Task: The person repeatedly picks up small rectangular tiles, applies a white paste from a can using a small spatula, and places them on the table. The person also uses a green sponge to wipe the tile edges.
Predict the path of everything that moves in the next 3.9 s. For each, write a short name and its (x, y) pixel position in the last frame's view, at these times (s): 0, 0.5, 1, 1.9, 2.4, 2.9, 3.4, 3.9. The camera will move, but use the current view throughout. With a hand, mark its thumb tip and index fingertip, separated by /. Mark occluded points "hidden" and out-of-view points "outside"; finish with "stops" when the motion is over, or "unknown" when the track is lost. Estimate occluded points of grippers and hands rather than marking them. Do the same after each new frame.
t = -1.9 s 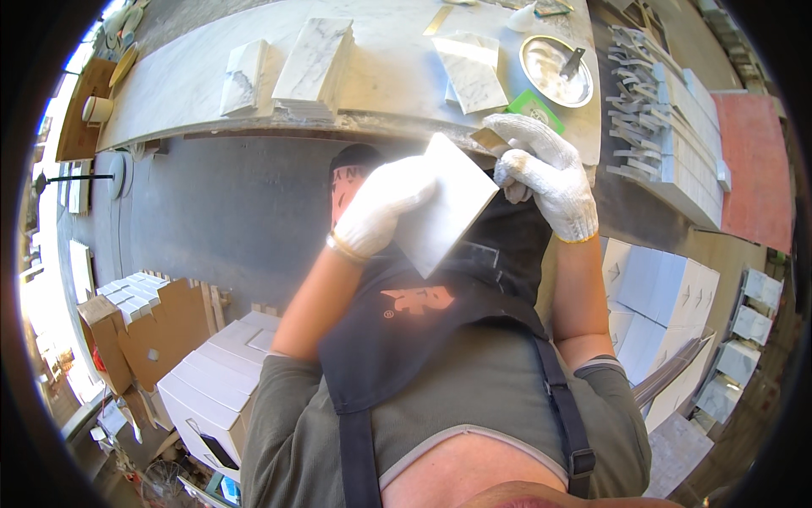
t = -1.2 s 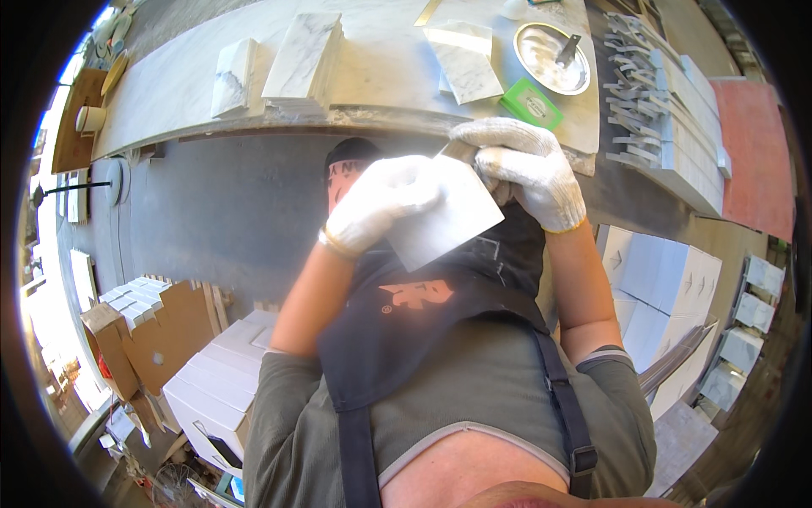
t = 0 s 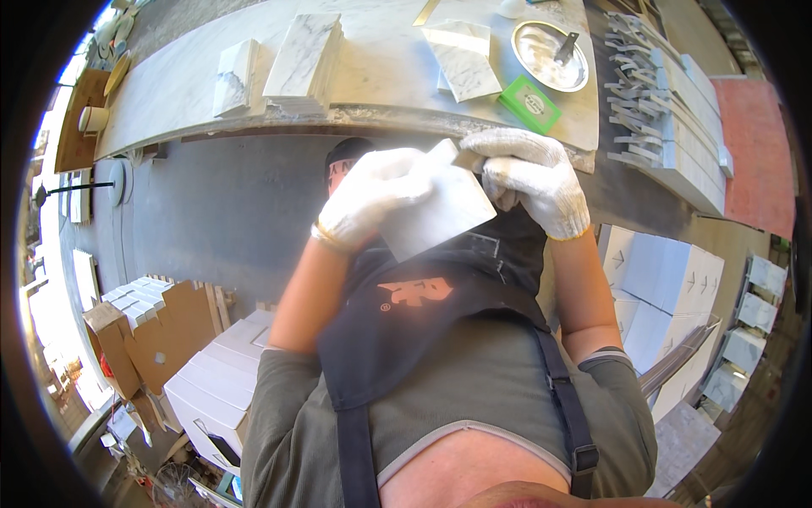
white rectangular marble tile: (434, 203) (417, 179) (401, 176) (410, 176) (421, 173) (420, 181) (428, 184) (446, 136)
thin metal spatula blade: (468, 160) (524, 147) (557, 98) (438, 93) (507, 72) (499, 81) (448, 102) (539, 81)
left hand: (426, 188)/(436, 173) (413, 162)/(416, 154) (397, 152)/(406, 149) (407, 167)/(417, 148) (404, 162)/(416, 143) (405, 168)/(416, 149) (419, 177)/(427, 159) (445, 115)/(449, 115)
right hand: (487, 165)/(465, 143) (535, 157)/(516, 129) (567, 116)/(567, 101) (454, 98)/(452, 100) (522, 93)/(513, 77) (500, 110)/(495, 84) (448, 142)/(443, 106) (547, 99)/(536, 91)

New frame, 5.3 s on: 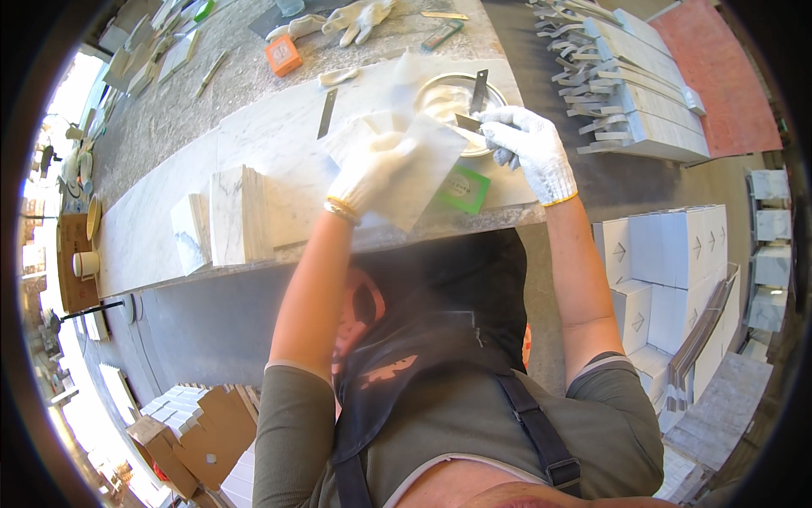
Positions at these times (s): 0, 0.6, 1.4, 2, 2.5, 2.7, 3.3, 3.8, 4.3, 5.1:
thin metal spatula blade: (471, 124) (459, 120) (452, 134) (473, 131) (478, 162) stops
small white glue bottle: (405, 71) (405, 71) (405, 71) (405, 71) (405, 71) (405, 71) (474, 76) (491, 128) stops
right hand: (488, 127)/(481, 122) (481, 128)/(476, 117) (487, 131)/(482, 124) (490, 123)/(493, 117) (494, 91)/(505, 84) (441, 73)/(451, 54) (475, 97)/(471, 71) (494, 139)/(487, 126) stops

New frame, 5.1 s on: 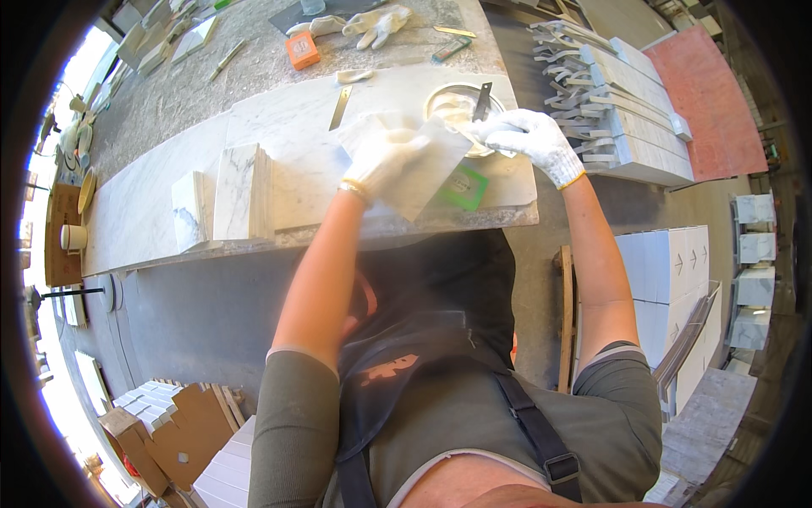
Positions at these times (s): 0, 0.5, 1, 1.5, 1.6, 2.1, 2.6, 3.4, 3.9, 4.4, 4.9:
white rectangular marble tile: (421, 169) (422, 169) (422, 169) (419, 167) (421, 169) (421, 168) (415, 165) (415, 166) (411, 157) (400, 147) (292, 168)
thin metal spatula blade: (499, 149) (499, 149) (499, 149) (499, 149) (499, 149) (499, 149) (504, 127) (495, 128) (525, 151) (536, 164) (519, 166)
small white glue bottle: (491, 131) (491, 130) (484, 85) (414, 69) (411, 74) stops
left hand: (426, 143)/(422, 147) (426, 144)/(421, 148) (425, 142)/(422, 146) (426, 149)/(420, 145) (424, 146)/(420, 147) (426, 143)/(424, 148) (423, 143)/(417, 151) (424, 141)/(416, 150) (422, 136)/(410, 143) (455, 108)/(434, 103) (306, 139)/(306, 139)
right hand: (493, 141)/(487, 131) (491, 139)/(484, 129) (480, 95)/(480, 77) (417, 86)/(412, 69) (416, 91)/(410, 73) (485, 119)/(492, 114) (484, 126)/(492, 125) (485, 124)/(482, 121) (502, 147)/(500, 135) (500, 156)/(498, 142) (504, 158)/(507, 150)

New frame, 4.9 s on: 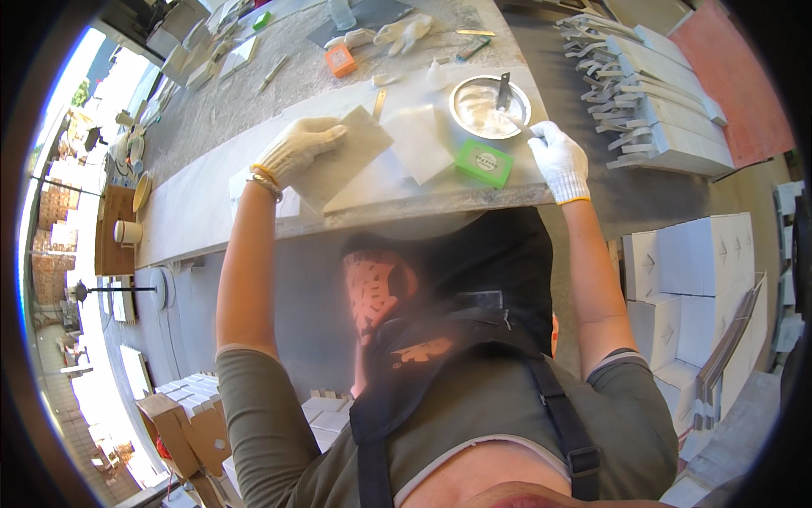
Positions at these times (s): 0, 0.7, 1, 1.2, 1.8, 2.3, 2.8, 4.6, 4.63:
white rectangular marble tile: (337, 156) (415, 157) (421, 161) (432, 164) stops
thin metal spatula blade: (519, 126) (482, 159) (516, 152) (471, 154) (454, 148) (432, 141) (422, 149) (424, 141) (424, 142)
small green box with label: (483, 163) (483, 163) (483, 163) (504, 148) (524, 142) stops
left hand: (347, 130)/(349, 132) (430, 143)/(426, 142) (440, 143)/(432, 138) (446, 154)/(431, 134) (440, 191)/(440, 140) (441, 191)/(438, 139) (443, 190)/(437, 140) (441, 188)/(433, 125) unknown
right hand: (530, 141)/(533, 134) (496, 178)/(497, 176) (528, 174)/(530, 172) (488, 177)/(490, 171) (489, 166)/(486, 154) (475, 155)/(471, 142) (477, 162)/(469, 151) (473, 157)/(466, 143) (473, 158)/(466, 144)

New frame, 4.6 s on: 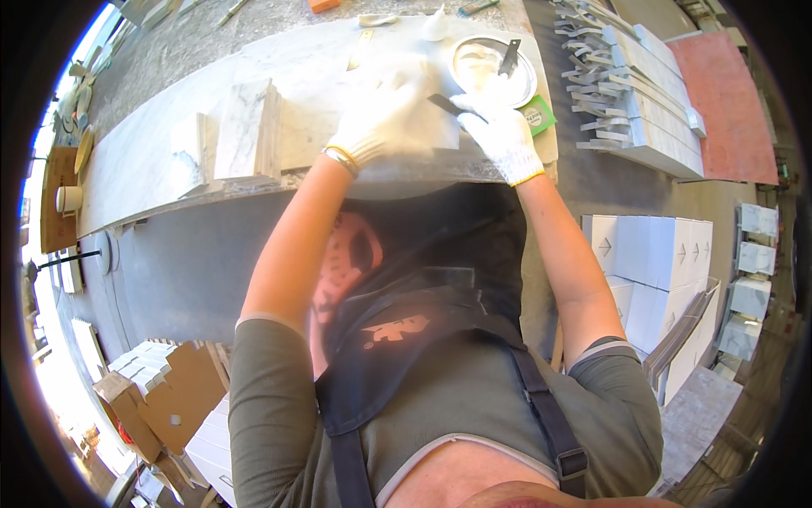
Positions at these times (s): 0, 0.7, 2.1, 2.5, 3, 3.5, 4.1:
white rectangular marble tile: (414, 127) (414, 126) (381, 122) (378, 123) (378, 119) (371, 119) (361, 128)
thin metal spatula blade: (448, 105) (445, 111) (400, 88) (374, 85) (371, 86) (364, 93) (360, 118)
right hand: (464, 123)/(458, 105) (462, 126)/(455, 109) (423, 103)/(415, 86) (401, 102)/(388, 78) (402, 101)/(388, 82) (393, 111)/(381, 94) (388, 129)/(371, 109)

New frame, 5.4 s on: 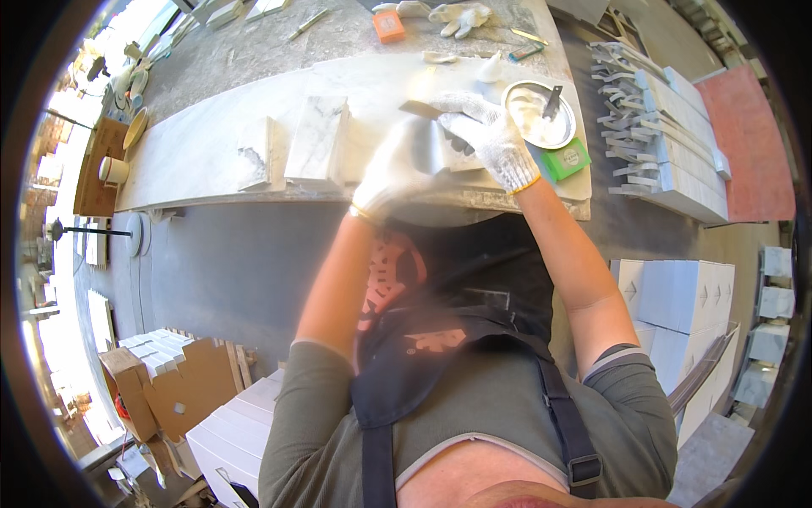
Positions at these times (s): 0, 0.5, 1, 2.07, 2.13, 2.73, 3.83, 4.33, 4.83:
white rectangular marble tile: (422, 146) (426, 148) (429, 148) (426, 150) (426, 150) (453, 160) stops
thin metal spatula blade: (422, 110) (425, 118) (429, 119) (435, 162) (430, 177) (514, 154) hidden (489, 144) (496, 186)
left hand: (442, 162)/(426, 120) (449, 166)/(432, 120) (447, 163)/(433, 120) (450, 172)/(437, 118) (453, 173)/(440, 115) (479, 181)/(477, 138) (457, 189)/(459, 133) (452, 183)/(461, 135) (450, 181)/(455, 131)
right hand: (448, 129)/(435, 113) (451, 134)/(439, 117) (452, 136)/(442, 120) (455, 160)/(441, 143) (458, 182)/(444, 163) (519, 182)/(520, 160) (531, 208)/(532, 198) (509, 149)/(504, 142) (542, 192)/(538, 186)

